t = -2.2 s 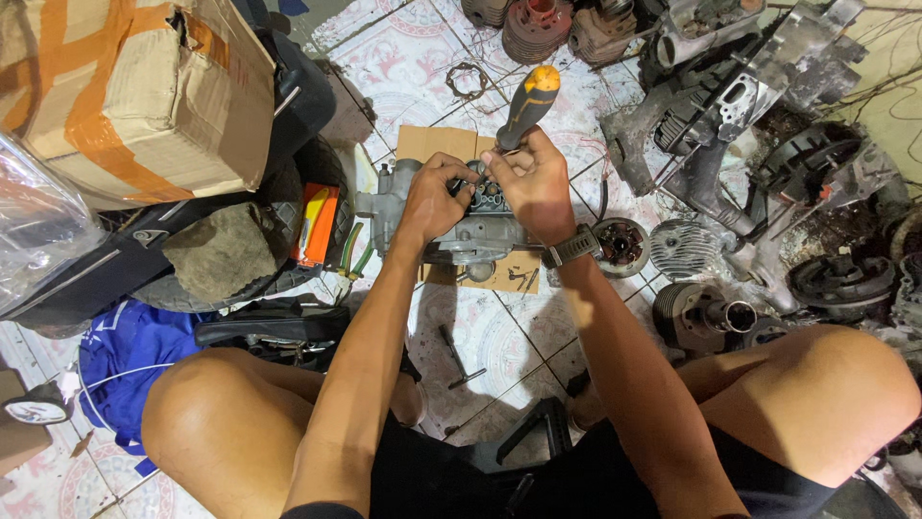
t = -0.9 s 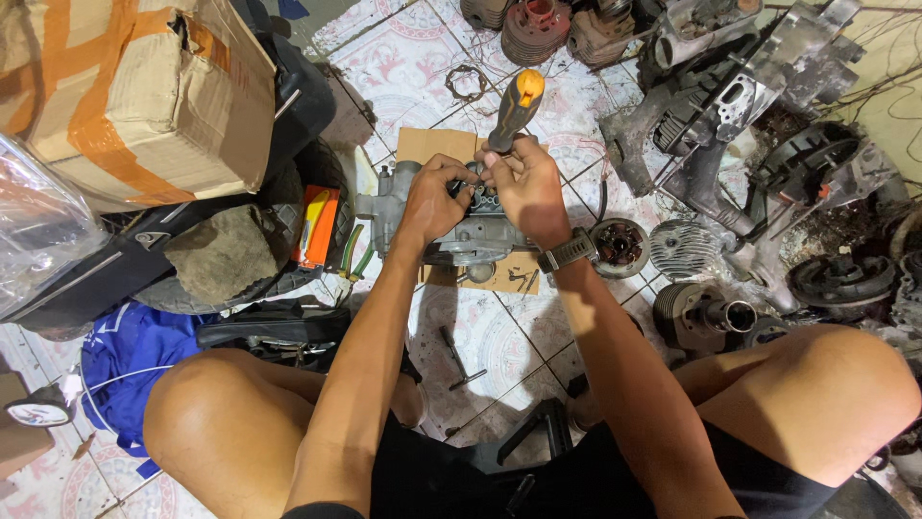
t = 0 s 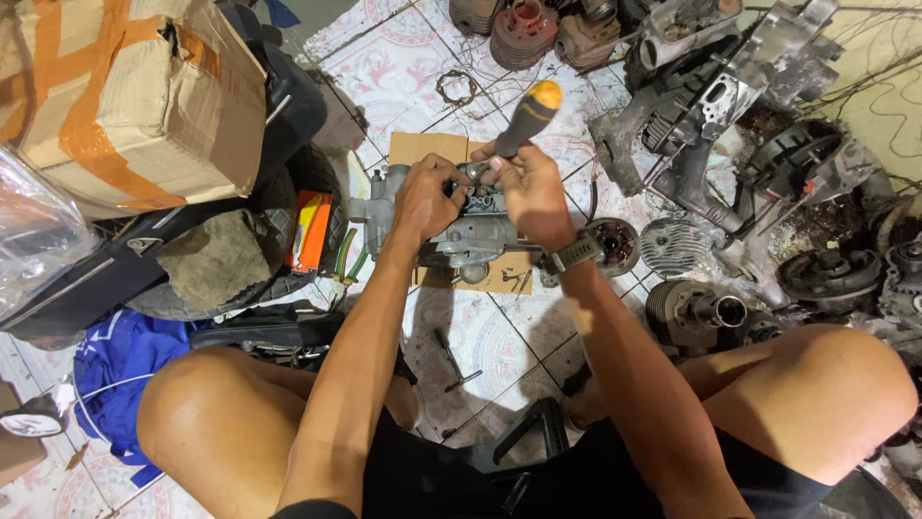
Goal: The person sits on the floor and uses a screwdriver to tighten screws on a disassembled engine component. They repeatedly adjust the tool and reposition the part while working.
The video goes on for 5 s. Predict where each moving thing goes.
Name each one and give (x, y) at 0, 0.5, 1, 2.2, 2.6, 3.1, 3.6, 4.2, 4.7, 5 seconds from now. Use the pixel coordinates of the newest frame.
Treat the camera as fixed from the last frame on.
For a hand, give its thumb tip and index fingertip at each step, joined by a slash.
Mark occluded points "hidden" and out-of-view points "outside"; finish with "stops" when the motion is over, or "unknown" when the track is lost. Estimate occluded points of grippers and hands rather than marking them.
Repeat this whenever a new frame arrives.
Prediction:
screwdriver with black and orange handle: (519, 130) (601, 135) (645, 161) (683, 162) (708, 149) (693, 151) (642, 158) (536, 128) (513, 127) (512, 129)
left hand: (463, 192)/(467, 184) (469, 192)/(466, 184) (470, 190)/(464, 185) (546, 290)/(533, 288) (506, 286)/(504, 297) (511, 285)/(508, 294) (503, 306)/(495, 312) (459, 183)/(469, 172) (461, 188)/(472, 182) (461, 188)/(473, 184)
right hand: (496, 158)/(485, 151) (566, 161)/(546, 156) (597, 200)/(580, 191) (636, 202)/(624, 195) (654, 192)/(643, 185) (639, 191)/(629, 184) (593, 202)/(587, 197) (508, 162)/(505, 152) (489, 157)/(491, 148) (486, 160)/(489, 150)

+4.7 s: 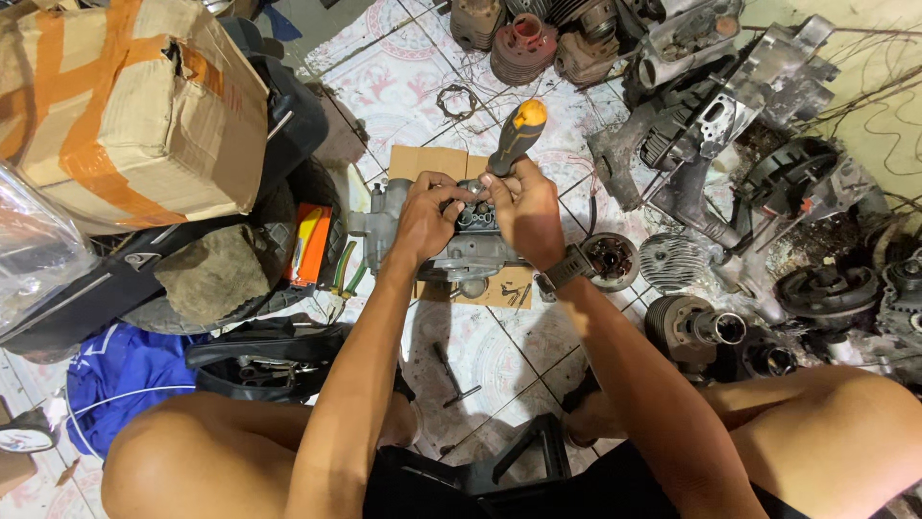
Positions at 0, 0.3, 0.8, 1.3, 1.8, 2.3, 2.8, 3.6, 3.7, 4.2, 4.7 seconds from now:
screwdriver with black and orange handle: (511, 146) (511, 148) (516, 148) (523, 153) (518, 147) (483, 153) (498, 148) (493, 147) (493, 145) (496, 151) (514, 159)
right hand: (487, 175)/(490, 166) (485, 178)/(488, 168) (492, 176)/(491, 168) (494, 161)/(517, 134) (495, 141)/(486, 165) (453, 152)/(453, 164) (460, 177)/(492, 153) (472, 173)/(480, 164) (476, 176)/(481, 169) (479, 177)/(483, 169) (480, 176)/(486, 174)

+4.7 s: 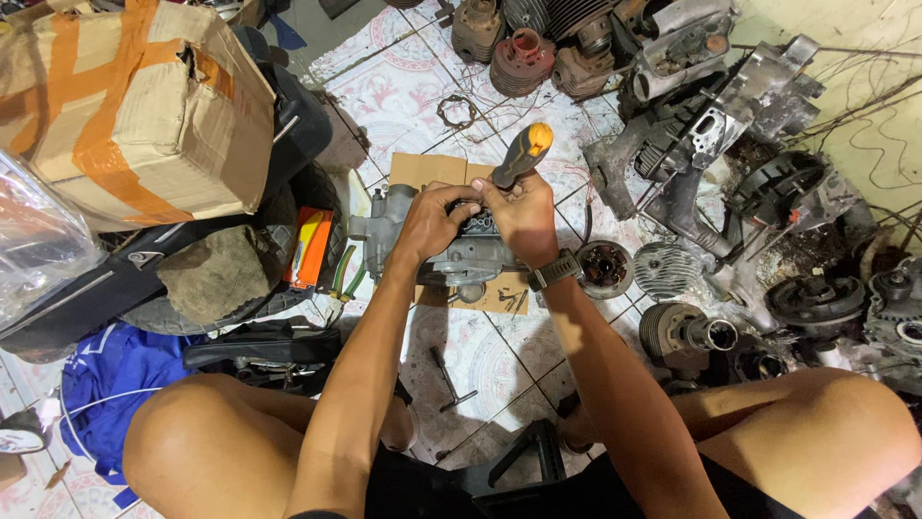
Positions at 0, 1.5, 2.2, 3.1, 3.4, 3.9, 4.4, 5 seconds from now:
screwdriver with black and orange handle: (514, 164) (499, 154) (496, 156) (497, 151) (491, 154) (513, 154) (508, 154) (528, 160)
left hand: (475, 207)/(483, 197) (470, 204)/(480, 195) (472, 205)/(480, 196) (471, 207)/(479, 197) (472, 209)/(477, 199) (465, 217)/(467, 206) stops

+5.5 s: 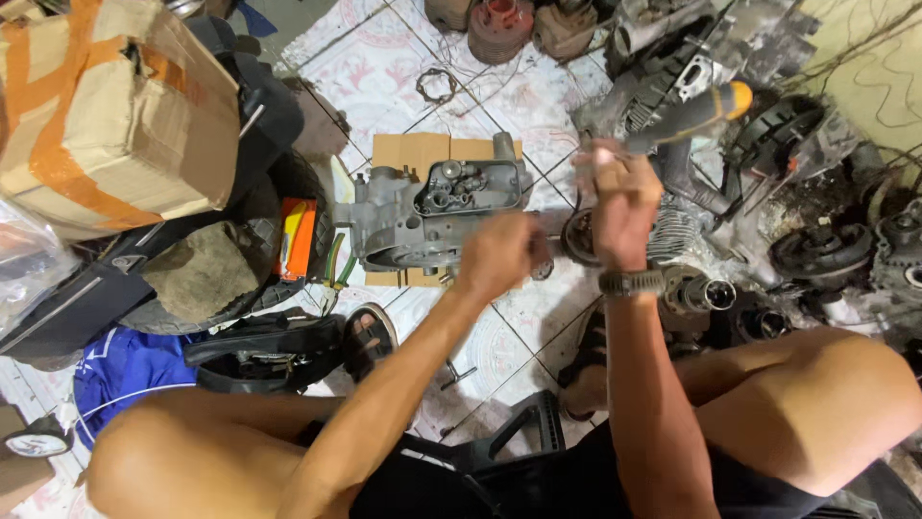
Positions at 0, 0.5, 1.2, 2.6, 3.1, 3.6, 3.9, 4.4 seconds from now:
screwdriver with black and orange handle: (666, 128) (646, 197) (522, 294) (494, 306) stops
left hand: (535, 241)/(536, 233) (499, 286)/(492, 296) (495, 306)/(487, 313) (265, 407)/(262, 404) (271, 409)/(248, 363) (279, 396)/(277, 361) (287, 379)/(289, 332) (276, 382)/(287, 334)
right hand: (598, 151)/(586, 141) (614, 208)/(603, 217) (516, 323)/(521, 326) (300, 334)/(280, 327) (292, 333)/(267, 328) (297, 330)/(272, 327) (302, 330)/(275, 324) (295, 326)/(271, 324)

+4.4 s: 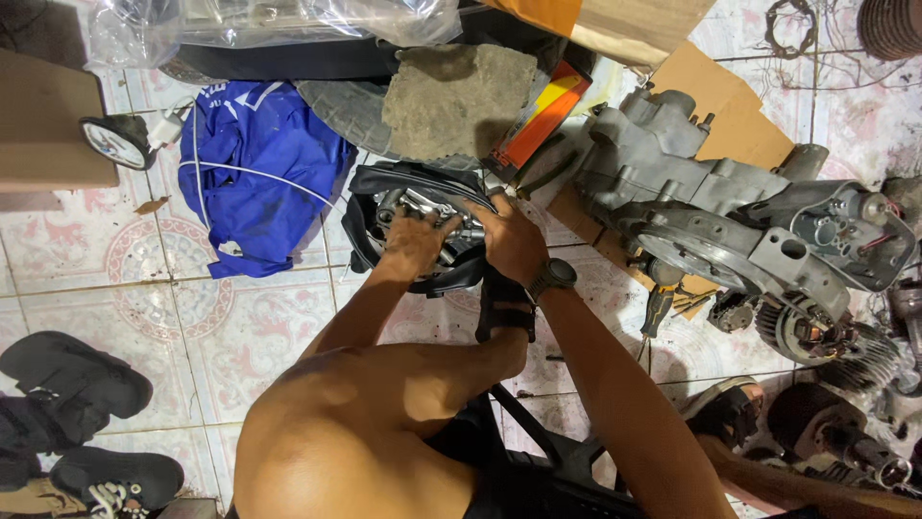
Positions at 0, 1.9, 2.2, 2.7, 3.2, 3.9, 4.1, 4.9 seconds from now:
small metal hex key: hidden hidden (466, 209) outside outside outside outside hidden
left hand: (426, 267)/(461, 221) (470, 215)/(463, 218) (445, 198)/(439, 197) (791, 270)/(777, 258) (919, 200)/(910, 187) outside (915, 289)/outside (885, 267)/(915, 227)
right hand: (491, 228)/(465, 207) (493, 223)/(475, 203) (502, 232)/(487, 218) (823, 380)/(855, 362) outside outside outside (673, 326)/(676, 324)

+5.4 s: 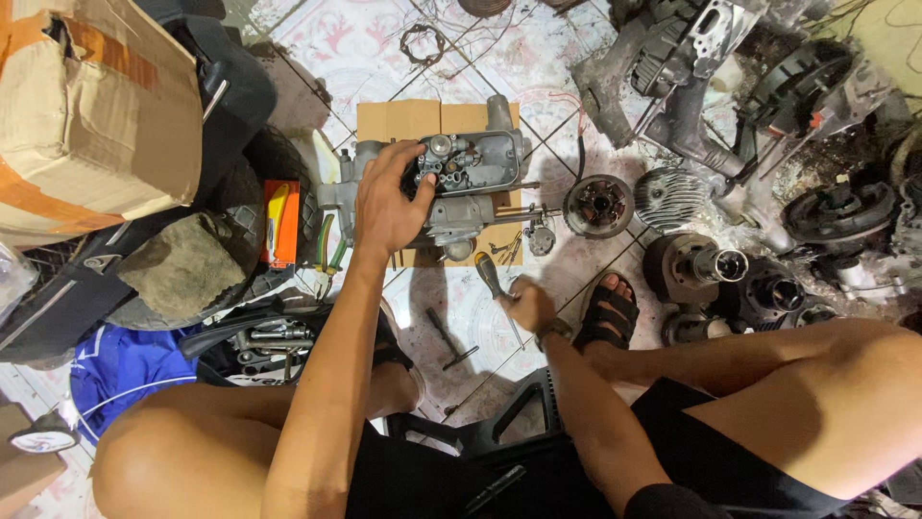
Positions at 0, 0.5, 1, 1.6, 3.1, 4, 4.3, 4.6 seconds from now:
screwdriver with black and orange handle: (496, 288) (495, 297) (530, 109) (497, 69) (472, 66) (466, 59) (471, 64) (463, 66)
left hand: (432, 177)/(425, 149) (427, 175)/(420, 145) (420, 152)/(430, 130) (435, 159)/(446, 135) (438, 165)/(433, 133) (439, 163)/(432, 129) (439, 145)/(443, 135) (438, 149)/(441, 135)
right hand: (501, 296)/(510, 292) (517, 313)/(527, 305) (511, 167)/(504, 127) (473, 95)/(474, 69) (436, 56)/(431, 105) (421, 57)/(428, 90) (430, 82)/(446, 61) (426, 84)/(447, 68)

